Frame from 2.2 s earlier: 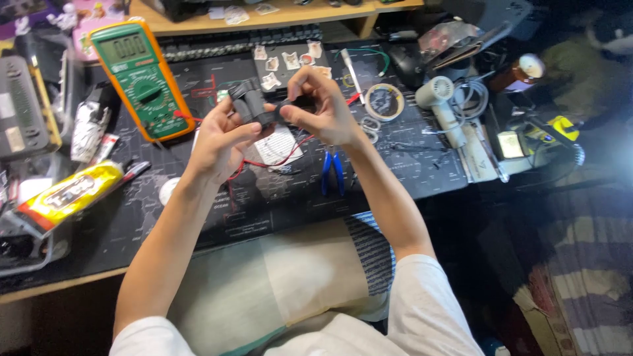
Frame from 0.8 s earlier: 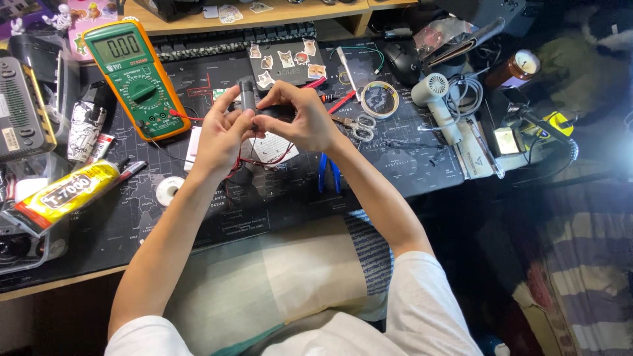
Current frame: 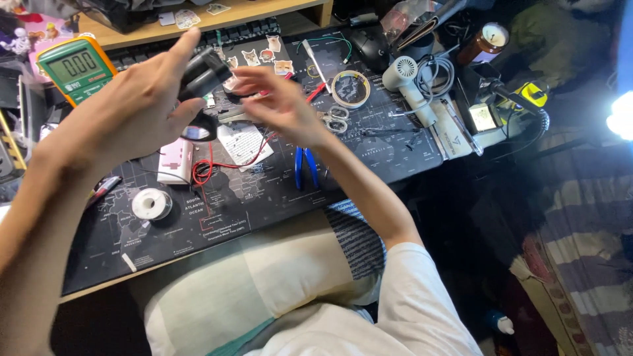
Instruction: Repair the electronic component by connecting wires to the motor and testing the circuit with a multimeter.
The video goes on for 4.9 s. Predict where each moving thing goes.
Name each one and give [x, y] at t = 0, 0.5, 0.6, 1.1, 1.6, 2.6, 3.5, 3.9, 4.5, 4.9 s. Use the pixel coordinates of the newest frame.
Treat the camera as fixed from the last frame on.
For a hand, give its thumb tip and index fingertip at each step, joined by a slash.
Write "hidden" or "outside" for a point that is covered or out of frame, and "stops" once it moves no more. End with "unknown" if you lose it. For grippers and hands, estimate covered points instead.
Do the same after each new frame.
black two-cell battery pack: [203, 74] [219, 80] [219, 78] [196, 62] [198, 67] [211, 75] [223, 81] [212, 66] [156, 65] [189, 79]
black electrical tape roll: [199, 129] [200, 131] [205, 126] [206, 114] [194, 111] [204, 120] [211, 125] [197, 120] [212, 141] [212, 141]
clear-handled scissors: [324, 119] [316, 115] [314, 112] [308, 89] [269, 105] [264, 98] [250, 100] [246, 107] [285, 110] [292, 118]
left hand: [196, 108]/[191, 30] [200, 106]/[218, 42] [199, 105]/[220, 41] [195, 86]/[186, 27] [186, 95]/[193, 37] [203, 100]/[212, 43] [213, 104]/[226, 53] [204, 92]/[213, 41] [143, 76]/[172, 63] [188, 94]/[186, 68]
right hand: [242, 106]/[233, 73] [328, 119]/[335, 116] [328, 117]/[334, 114] [324, 102]/[324, 97] [295, 120]/[295, 109] [281, 112]/[283, 96] [268, 115]/[272, 102] [272, 113]/[277, 104] [302, 109]/[304, 106] [197, 117]/[200, 102]

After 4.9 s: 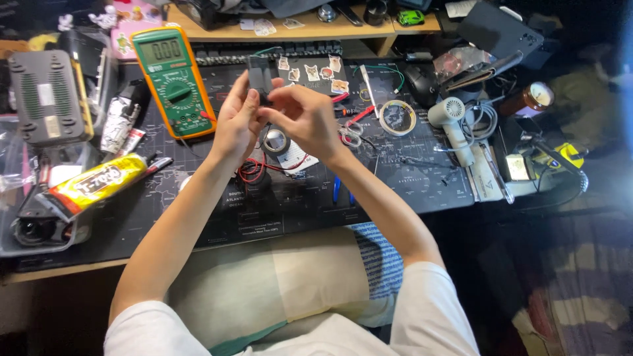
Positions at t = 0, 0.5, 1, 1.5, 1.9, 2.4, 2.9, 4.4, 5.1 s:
left hand: [253, 90]/[255, 67] [256, 93]/[248, 69] [257, 95]/[249, 71] [255, 95]/[256, 75] [257, 95]/[242, 72] [255, 95]/[243, 72] [253, 94]/[241, 72] [248, 97]/[258, 72] [258, 90]/[263, 76]
right hand: [261, 112]/[267, 99] [265, 103]/[267, 103] [267, 101]/[268, 104] [268, 99]/[271, 102] [267, 97]/[270, 103] [270, 92]/[273, 98] [270, 93]/[273, 99] [257, 100]/[263, 80] [267, 97]/[267, 82]

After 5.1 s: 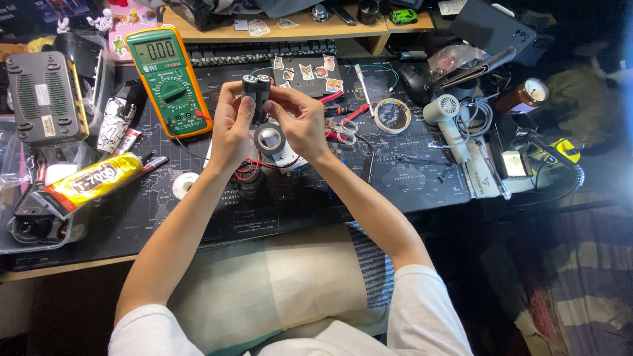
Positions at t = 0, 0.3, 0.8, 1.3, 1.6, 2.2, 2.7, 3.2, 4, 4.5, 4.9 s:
black two-cell battery pack: [256, 95] [257, 95] [257, 94] [264, 97] [270, 98] [268, 97] [267, 107] [262, 117] [285, 149] stops
left hand: [253, 96]/[258, 82] [250, 96]/[255, 85] [249, 95]/[254, 86] [263, 95]/[266, 79] [262, 105]/[259, 90] [258, 111]/[256, 100] [266, 125]/[263, 106] [260, 136]/[258, 118] [279, 159]/[287, 145] [275, 160]/[277, 156] [275, 155]/[274, 154]
right hand: [263, 102]/[262, 87] [264, 101]/[263, 86] [264, 102]/[262, 87] [262, 107]/[265, 83] [273, 92]/[271, 85] [274, 98]/[277, 82] [273, 114]/[277, 98] [272, 120]/[274, 103] [275, 160]/[273, 144] [276, 164]/[273, 148] [277, 160]/[272, 143]

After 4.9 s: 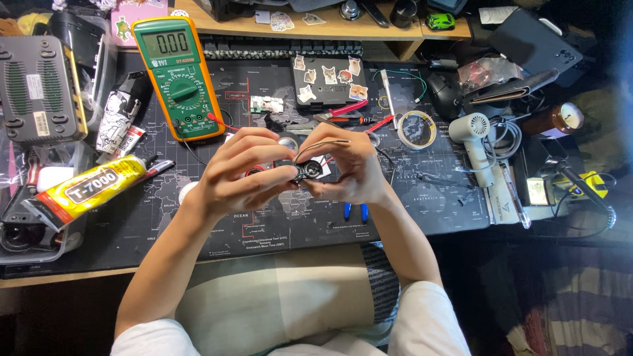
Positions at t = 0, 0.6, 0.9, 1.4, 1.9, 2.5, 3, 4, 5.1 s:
black two-cell battery pack: [308, 171] [313, 161] [314, 146] [315, 139] [317, 141] [319, 139] [314, 139] [344, 115] [344, 114]
black electrical tape roll: [287, 146] [287, 146] [287, 146] [287, 146] [287, 146] [287, 146] [287, 146] [287, 146] [292, 169]
left hand: [299, 174]/[300, 175] [297, 165]/[299, 161] [297, 149]/[295, 132] [297, 140]/[302, 124] [295, 135]/[304, 129] [293, 132]/[304, 129] [294, 131]/[304, 128] [278, 113]/[276, 107] [284, 165]/[305, 131]
right hand: [300, 180]/[297, 162] [299, 167]/[296, 148] [301, 147]/[300, 127] [299, 135]/[303, 115] [297, 136]/[303, 120] [300, 133]/[303, 118] [299, 132]/[301, 118] [348, 98]/[348, 81] [330, 102]/[339, 103]

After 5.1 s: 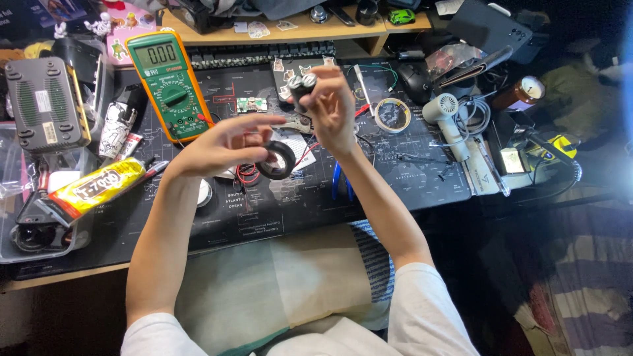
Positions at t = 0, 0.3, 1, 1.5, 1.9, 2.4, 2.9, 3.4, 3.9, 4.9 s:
black two-cell battery pack: [302, 89] [292, 93] [270, 104] [268, 106] [271, 111] [259, 134] [265, 132] [265, 138] stops
black electrical tape roll: [275, 159] [257, 123] [281, 123] [280, 123] [287, 113] [240, 148] [229, 123] [236, 129] [252, 129] [253, 118]
clear-handled scissors: [343, 124] [343, 124] [343, 124] [343, 124] [343, 124] [343, 124] [343, 124] [329, 126] [337, 129] [284, 109]
left hand: [267, 154]/[283, 123] [240, 117]/[237, 72] [266, 127]/[272, 111] [265, 131]/[270, 134] [264, 145]/[273, 149] [239, 98]/[246, 99] [216, 86]/[213, 82] [227, 88]/[227, 90] [248, 98]/[248, 93] [253, 84]/[254, 81]
right hand: [303, 95]/[311, 95] [297, 105]/[290, 100] [284, 119]/[276, 122] [282, 118]/[275, 120] [285, 108]/[275, 116] [250, 142]/[245, 136] [271, 131]/[267, 126] [336, 125]/[342, 129] [343, 132]/[349, 114] [297, 117]/[304, 108]

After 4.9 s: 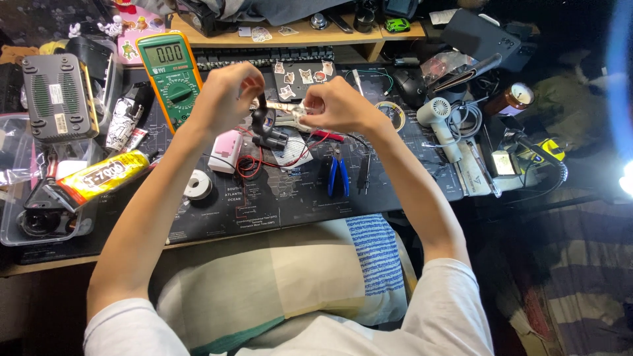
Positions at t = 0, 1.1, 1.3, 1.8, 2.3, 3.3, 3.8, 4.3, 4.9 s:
black two-cell battery pack: [271, 139] [271, 139] [271, 139] [271, 139] [271, 139] [259, 145] [265, 145] [259, 119] [266, 140]
black electrical tape roll: [260, 122] [261, 109] [264, 108] [239, 82] [232, 81] [214, 78] stops
clear-handled scissors: [296, 110] [328, 75] [358, 80] [368, 98] [364, 102] stops
cut strip of black tape: hidden [250, 75] [251, 69] [236, 37] [252, 66] [275, 83] [273, 78] [281, 94] [272, 137]
left hand: [261, 89]/[262, 87] [257, 103]/[252, 72] [256, 97]/[253, 67] [226, 72]/[240, 44] [254, 73]/[265, 64] [269, 143]/[232, 136] [271, 148]/[249, 135] [261, 129]/[256, 107] [274, 149]/[274, 128]
right hand: [302, 122]/[309, 114] [333, 91]/[342, 95] [359, 94]/[368, 99] [377, 107]/[383, 111] [314, 81]/[311, 63] [280, 87]/[278, 82] [277, 83]/[276, 78] [286, 94]/[281, 95] [277, 140]/[277, 136]

